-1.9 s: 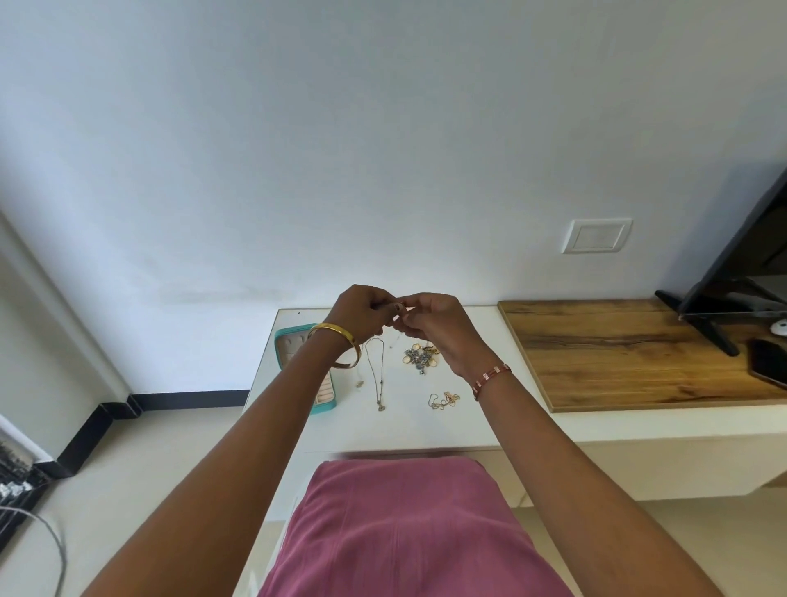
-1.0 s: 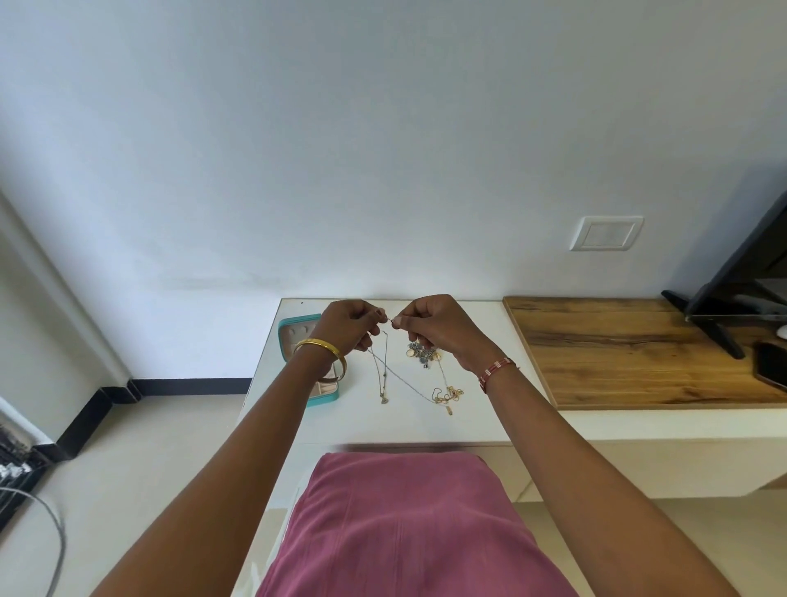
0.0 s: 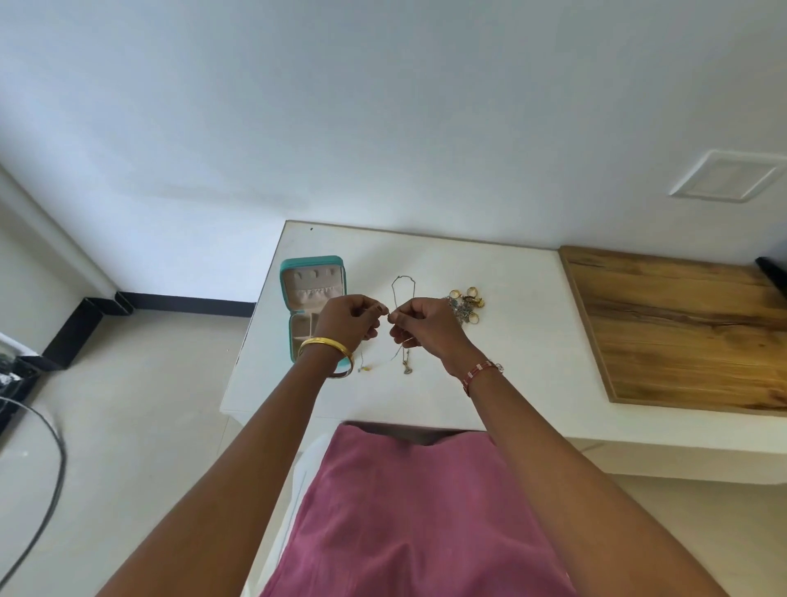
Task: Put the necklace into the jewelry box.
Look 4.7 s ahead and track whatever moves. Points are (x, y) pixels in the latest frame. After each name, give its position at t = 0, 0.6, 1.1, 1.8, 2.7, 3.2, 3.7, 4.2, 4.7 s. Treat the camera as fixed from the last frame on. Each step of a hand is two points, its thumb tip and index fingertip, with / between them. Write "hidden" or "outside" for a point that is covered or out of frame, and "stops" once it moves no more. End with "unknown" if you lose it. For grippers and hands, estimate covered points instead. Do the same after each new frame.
gold necklace with gold pendant: (379, 345) (376, 328) (371, 322) (374, 312) stops
thin gold necklace with small charms: (481, 369) (481, 369) (481, 369) (481, 369) (477, 371) (486, 357) (468, 355) (472, 354) (493, 377)
left hand: (376, 305)/(383, 310) (371, 272)/(383, 270) (366, 266)/(370, 265) (417, 298)/(430, 293) (459, 377)/(469, 371) (468, 346)/(470, 330) (465, 305)/(474, 302) (457, 292)/(472, 288) (469, 284)/(465, 301)
right hand: (392, 317)/(392, 322) (383, 278)/(384, 286) (385, 271)/(387, 275) (460, 295)/(456, 296) (495, 371)/(494, 366) (493, 345)/(488, 344) (501, 319)/(485, 313) (490, 305)/(480, 311) (482, 312)/(481, 317)

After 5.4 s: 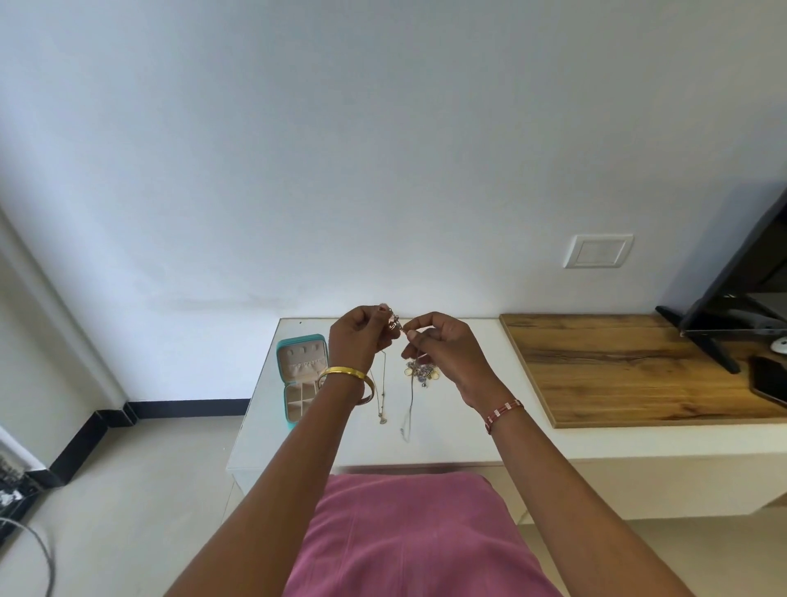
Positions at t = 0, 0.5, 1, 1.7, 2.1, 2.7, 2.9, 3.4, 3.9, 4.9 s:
thin gold necklace with small charms: (409, 375) (388, 357) (396, 344) (382, 362) (377, 379) (371, 376) stops
left hand: (385, 308)/(391, 315) (397, 315)/(405, 321) (341, 315)/(354, 321) (314, 367)/(325, 370) (331, 399)/(338, 398) (349, 419)/(350, 422) (352, 416)/(355, 417) (358, 411)/(360, 412) (359, 415)/(360, 412) (284, 406)/(278, 402)
right hand: (409, 331)/(402, 331) (405, 331)/(405, 328) (443, 325)/(447, 342) (446, 343)/(437, 340) (426, 338)/(415, 334) (383, 327)/(377, 326) (378, 328)/(372, 329) (376, 345)/(366, 346) (382, 343)/(373, 342) (333, 389)/(335, 385)

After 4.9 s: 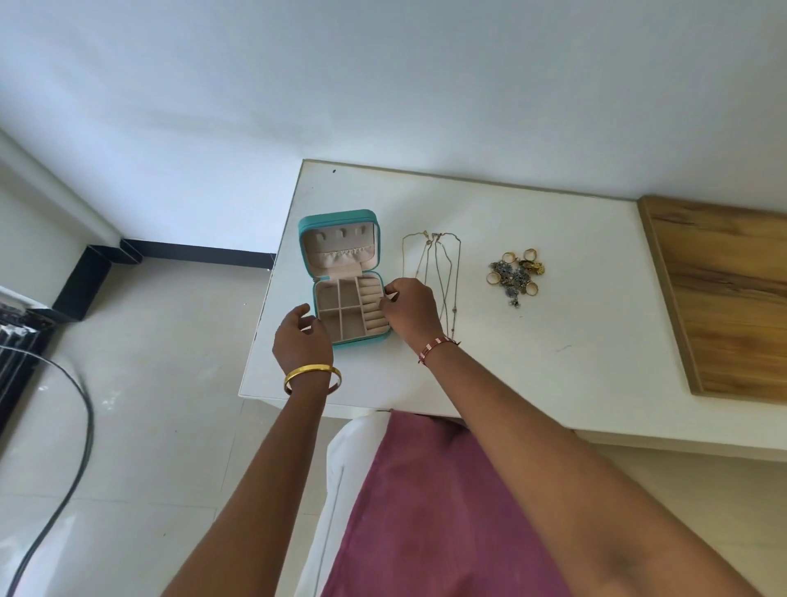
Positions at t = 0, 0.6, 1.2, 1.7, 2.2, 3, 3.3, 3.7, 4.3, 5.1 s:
teal jewelry box: (346, 277) (437, 282) (543, 314) stops
thin gold necklace with small charms: (433, 265) (433, 265) (433, 265) (433, 265) (433, 265) (437, 287) (454, 261) (464, 292) (487, 337) (508, 359)
left hand: (315, 320)/(306, 307) (394, 329)/(399, 308) (501, 351)/(504, 330) (497, 358)/(494, 337) (400, 352)/(408, 336) (417, 349)/(433, 335) (425, 335)/(439, 320) (460, 259)/(506, 293) (559, 292)/(621, 333) (632, 345)/(687, 415)
right hand: (386, 296)/(387, 287) (475, 315)/(468, 306) (576, 353)/(571, 342) (574, 348)/(571, 338) (442, 346)/(442, 343) (442, 313)/(440, 315) (476, 225)/(482, 231) (512, 233)/(532, 251) (581, 381)/(574, 387) (591, 387)/(594, 374)

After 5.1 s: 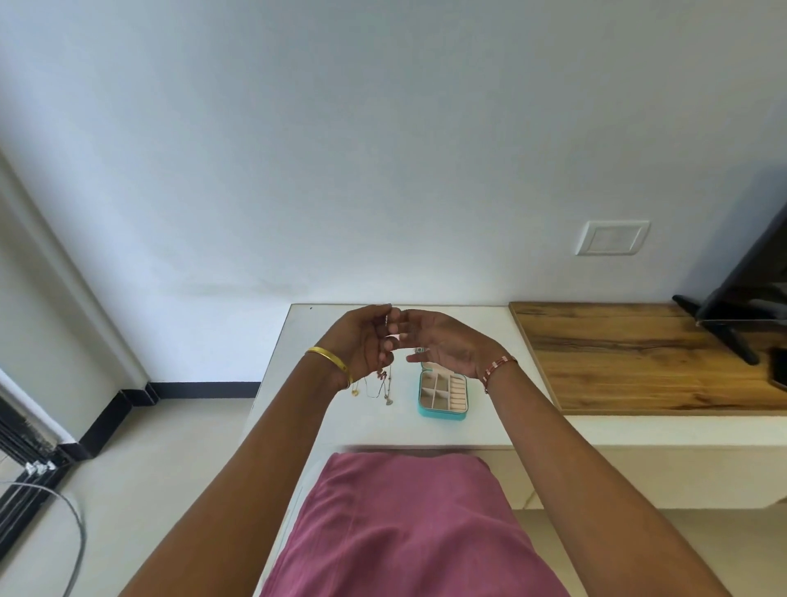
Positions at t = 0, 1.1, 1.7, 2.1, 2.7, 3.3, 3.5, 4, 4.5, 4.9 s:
thin gold necklace with small charms: (384, 357) (401, 340) (398, 342) (393, 332) (391, 317) (395, 325) (391, 329) (385, 351) (399, 362) (409, 360)
left hand: (390, 310)/(395, 319) (357, 360)/(366, 378) (373, 328)/(381, 320) (389, 328)/(402, 327) (388, 309)/(401, 322) (391, 310)/(402, 328) (384, 311)/(396, 323) (387, 323)/(393, 317) (385, 331)/(386, 338) (396, 326)/(409, 354)
right hand: (397, 341)/(388, 328) (423, 258)/(427, 279) (413, 265)/(399, 266) (401, 275)/(390, 260) (397, 270)/(393, 246) (416, 313)/(418, 295) (416, 323)/(410, 314) (394, 343)/(390, 343) (404, 336)/(403, 342) (406, 333)/(407, 343)

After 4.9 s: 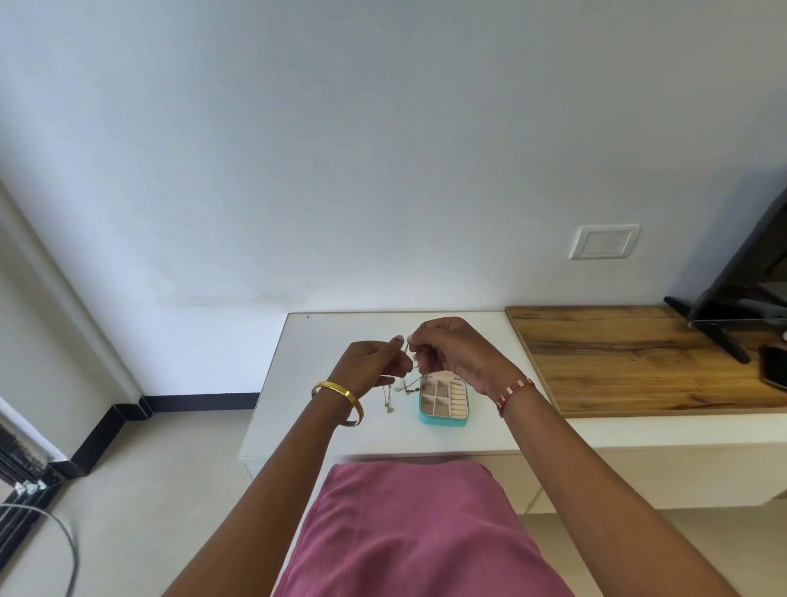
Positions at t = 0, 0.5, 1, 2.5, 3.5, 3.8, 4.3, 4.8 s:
thin gold necklace with small charms: (412, 368) (411, 371) (392, 358) (428, 381) (454, 363) (449, 362) stops
left hand: (399, 334)/(412, 362) (391, 328)/(407, 349) (368, 317)/(364, 347) (419, 371)/(427, 377) (424, 354)/(421, 336) (419, 354)/(424, 340) stops
right hand: (409, 341)/(411, 351) (402, 343)/(400, 350) (397, 342)/(415, 359) (449, 366)/(445, 364) (453, 347)/(453, 347) (452, 345)/(453, 346) (455, 345)/(456, 345) (459, 345)/(460, 349)

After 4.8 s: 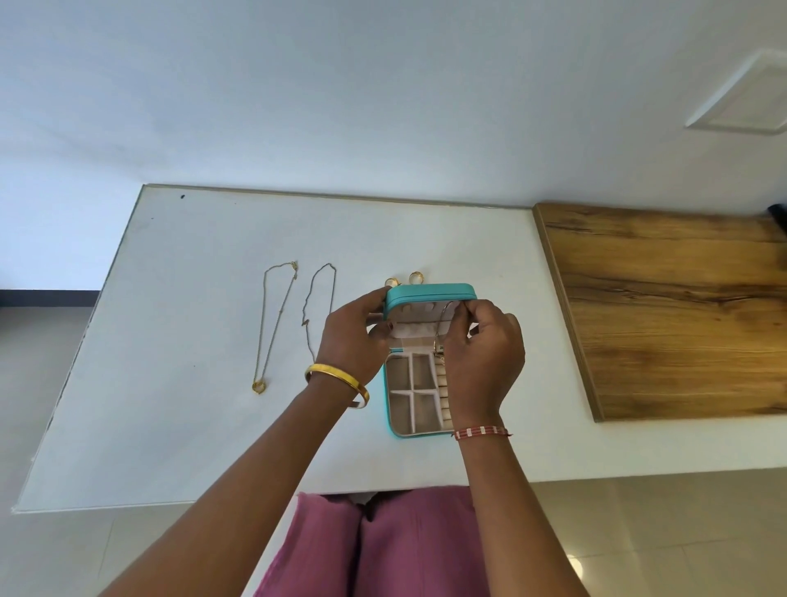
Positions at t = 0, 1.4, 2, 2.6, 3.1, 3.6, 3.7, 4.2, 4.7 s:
left hand: (383, 322)/(391, 284) (383, 331)/(387, 306) (383, 354)/(376, 317) (382, 361)/(374, 319) (382, 362)/(373, 319) (380, 359)/(370, 322) (376, 360)/(368, 323) (258, 402)/(274, 375) (279, 404)/(295, 387)
right hand: (460, 304)/(460, 308) (455, 382)/(453, 366) (452, 364)/(457, 356) (446, 342)/(454, 338) (451, 349)/(454, 334) (445, 352)/(441, 339) (435, 355)/(430, 345) (318, 394)/(333, 380) (321, 386)/(329, 387)

